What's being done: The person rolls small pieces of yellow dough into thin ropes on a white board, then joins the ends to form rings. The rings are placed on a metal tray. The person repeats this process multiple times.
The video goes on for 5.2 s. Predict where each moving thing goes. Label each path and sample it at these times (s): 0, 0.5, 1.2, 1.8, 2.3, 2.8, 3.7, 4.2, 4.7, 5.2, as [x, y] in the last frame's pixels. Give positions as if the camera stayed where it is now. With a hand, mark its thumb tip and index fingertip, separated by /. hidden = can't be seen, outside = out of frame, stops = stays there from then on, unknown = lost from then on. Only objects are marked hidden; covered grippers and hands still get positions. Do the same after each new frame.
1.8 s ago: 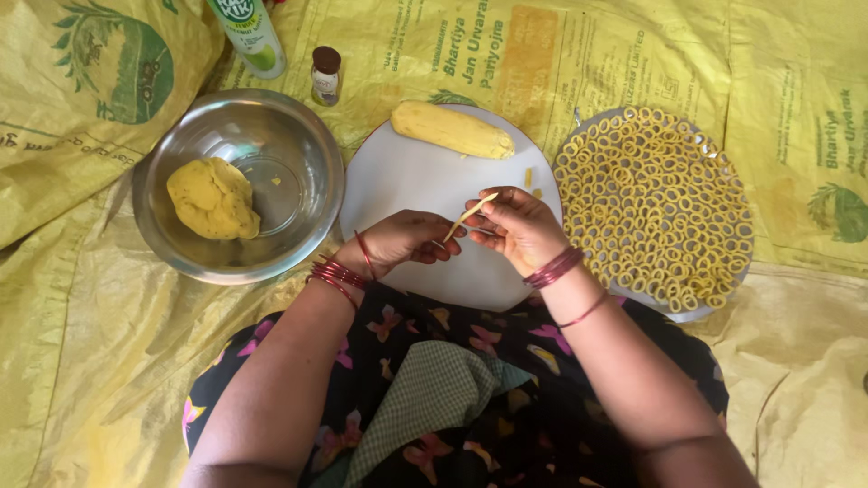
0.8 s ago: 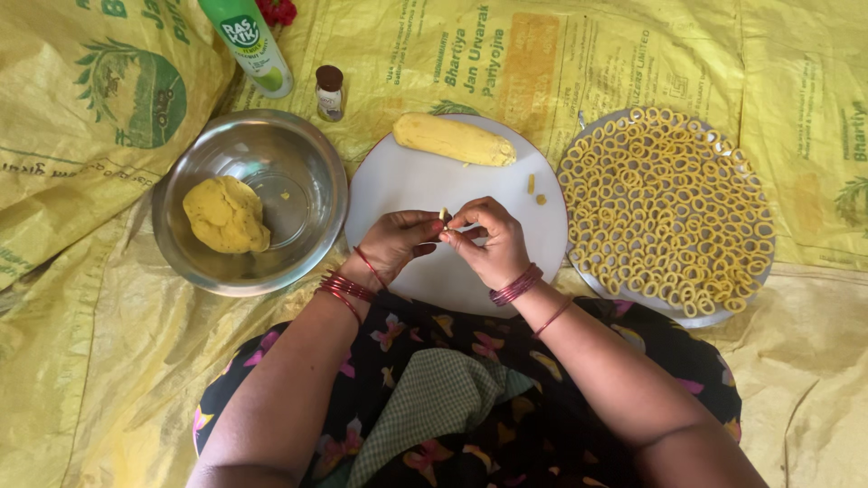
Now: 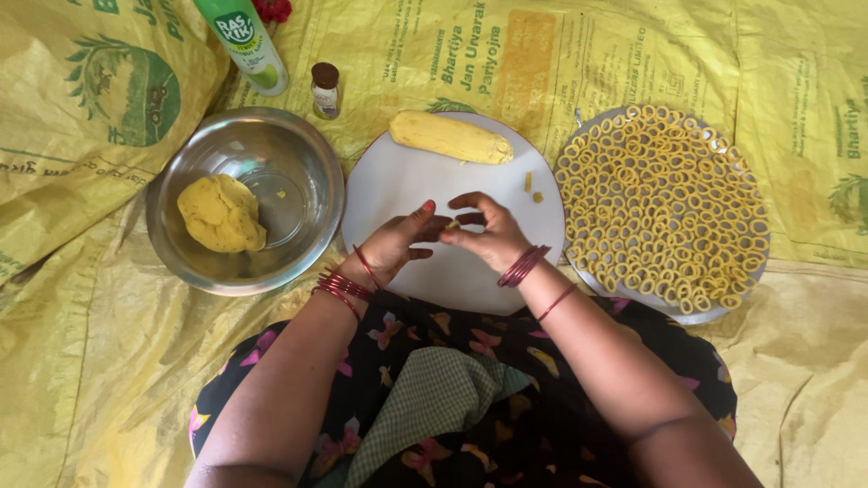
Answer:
left hand: [426, 202]/[450, 223] [430, 212]/[448, 227] [429, 211]/[442, 221] [437, 213]/[444, 229] [435, 233]/[436, 220] [434, 229]/[437, 221] [434, 221]/[439, 230] [437, 224]/[438, 233] [436, 224]/[440, 233] [426, 209]/[441, 224]
right hand: [444, 238]/[451, 208] [445, 231]/[443, 212] [469, 205]/[458, 210] [460, 216]/[452, 214] [464, 219]/[456, 207] [454, 228]/[448, 220] [454, 228]/[443, 212] [453, 232]/[451, 206] [457, 222]/[450, 204] [453, 231]/[444, 213]

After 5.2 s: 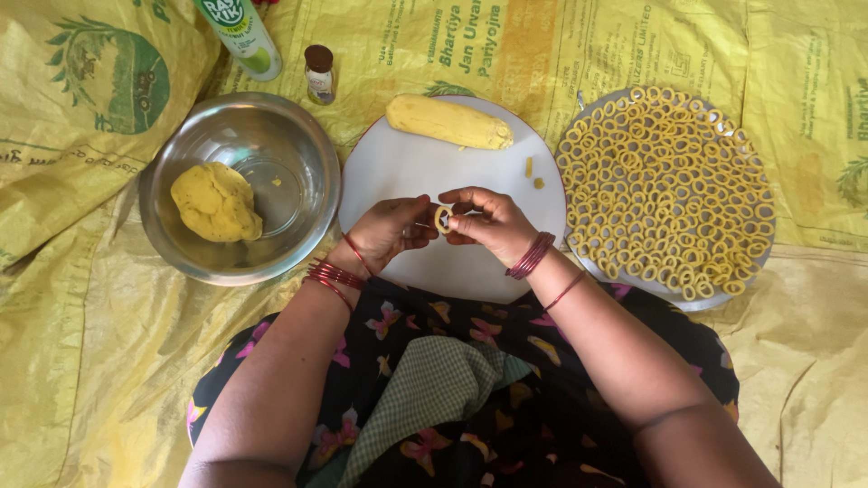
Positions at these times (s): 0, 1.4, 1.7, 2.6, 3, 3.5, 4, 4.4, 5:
yellow dough rope shaped into a ring: [443, 218] [441, 215] [444, 215] [438, 219] [435, 217] [442, 217] [444, 210] [589, 156] [732, 288]
left hand: [424, 198]/[440, 214] [432, 225]/[441, 222] [429, 219]/[440, 220] [428, 214]/[439, 215] [427, 207]/[436, 215] [426, 205]/[438, 216] [426, 197]/[439, 209] [405, 185]/[424, 200] [369, 194]/[378, 201]
right hand: [452, 220]/[442, 202] [449, 228]/[437, 205] [448, 219]/[442, 205] [455, 228]/[434, 201] [455, 221]/[446, 192] [453, 219]/[450, 189] [459, 213]/[453, 186] [596, 171]/[595, 135] [739, 284]/[738, 279]

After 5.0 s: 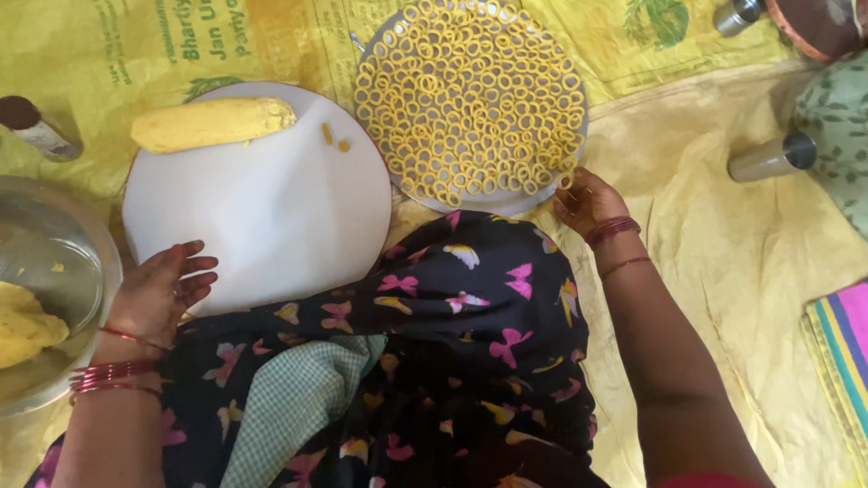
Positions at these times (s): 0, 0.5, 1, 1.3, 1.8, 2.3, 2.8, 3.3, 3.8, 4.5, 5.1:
yellow dough rope shaped into a ring: [566, 183] [541, 172] [512, 185] [512, 185] hidden hidden hidden hidden hidden hidden hidden
small yellow dough piece: hidden hidden hidden hidden hidden hidden hidden hidden [331, 104] [329, 100] [314, 75]
left hand: [177, 250]/[200, 250] [143, 279]/[164, 266] [173, 293]/[159, 267] [138, 279]/[90, 249] outside [60, 231]/[29, 227] [95, 224]/[71, 214] [115, 216]/[95, 206] [120, 215]/[104, 204] [113, 216]/[94, 209] [112, 215]/[94, 205]
right hand: [578, 173]/[576, 168] [532, 181]/[535, 164] [586, 147]/[583, 144] [615, 149]/[605, 144] [464, 96]/[443, 83] [321, 133]/[315, 89] [308, 127]/[307, 109] [336, 94]/[335, 80] [321, 111]/[325, 92] [328, 109]/[327, 94] [316, 81]/[310, 61]

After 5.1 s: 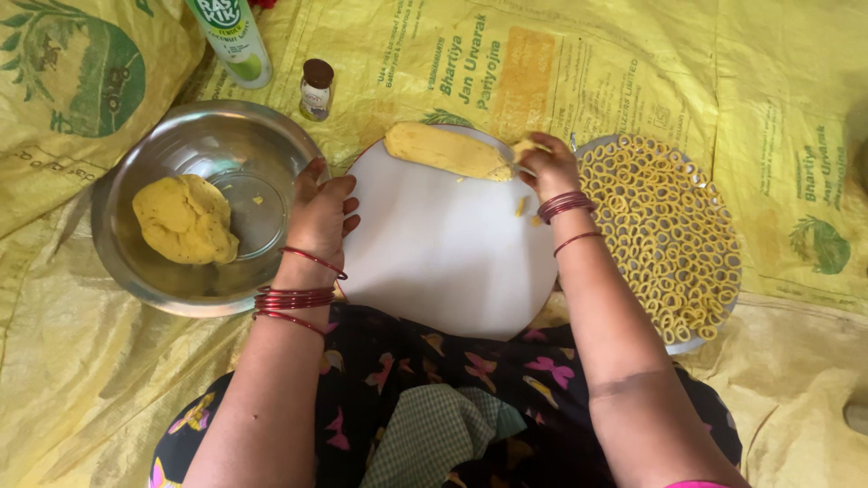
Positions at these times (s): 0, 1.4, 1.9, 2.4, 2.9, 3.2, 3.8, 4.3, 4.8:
small yellow dough piece: [523, 148] [466, 245] [470, 241] [473, 237] [455, 250] hidden hidden hidden hidden
left hand: [350, 181]/[322, 160] [367, 192]/[342, 171] [369, 195]/[344, 176] stops
right hand: [524, 153]/[527, 136] [474, 246]/[470, 236] [464, 250]/[482, 214] [462, 249]/[480, 210] [452, 257]/[466, 218] [414, 311]/[415, 265] [407, 296]/[416, 252] [391, 306]/[396, 262] [412, 283]/[417, 237]

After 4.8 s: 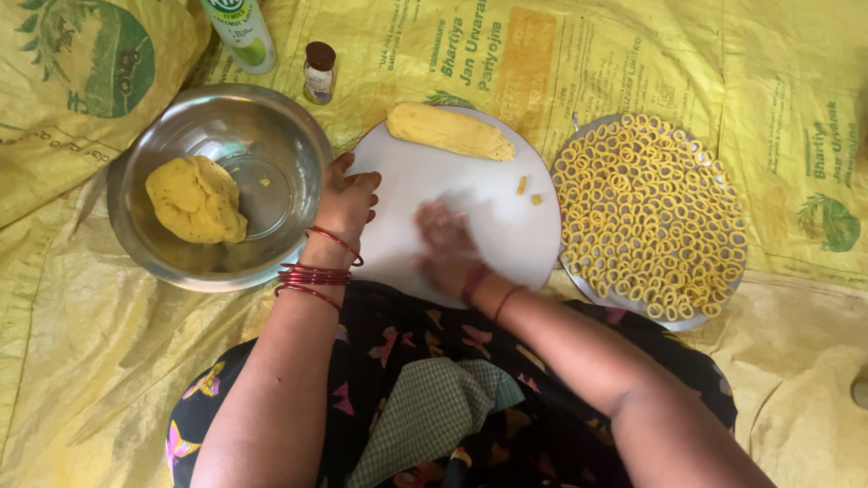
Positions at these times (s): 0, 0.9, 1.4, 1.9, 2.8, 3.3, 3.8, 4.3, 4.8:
small yellow dough piece: hidden [438, 247] hidden hidden [450, 213] hidden hidden hidden hidden
right hand: [416, 261]/[420, 215] [473, 183]/[473, 156] [376, 263]/[380, 222] [369, 268]/[372, 227] [443, 191]/[458, 153] [433, 201]/[454, 168] [382, 258]/[393, 215] [379, 256]/[388, 210] [448, 198]/[472, 161]

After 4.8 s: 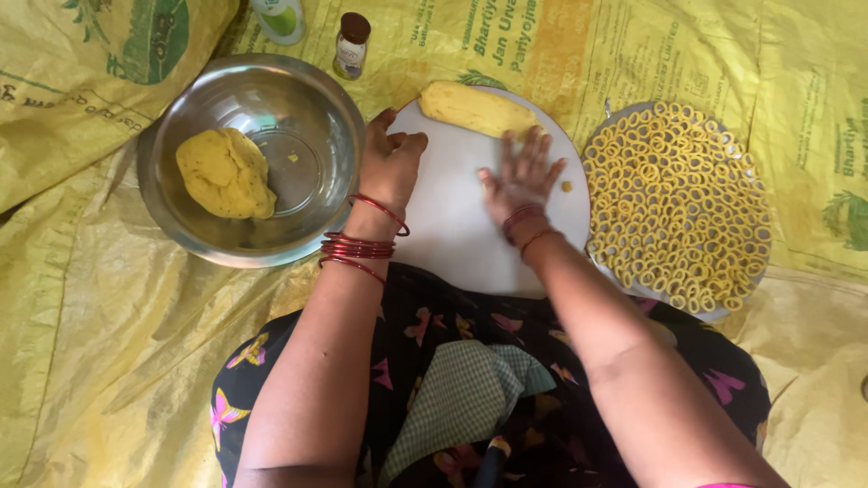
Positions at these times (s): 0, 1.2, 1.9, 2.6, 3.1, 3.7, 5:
small yellow dough piece: hidden [468, 223] [487, 212] [480, 211] [445, 208] hidden [473, 216]
right hand: [481, 173]/[507, 136] [500, 164]/[525, 131] [493, 182]/[517, 147] [486, 185]/[509, 149] [439, 212]/[449, 172] [405, 244]/[409, 198] [469, 215]/[492, 213]

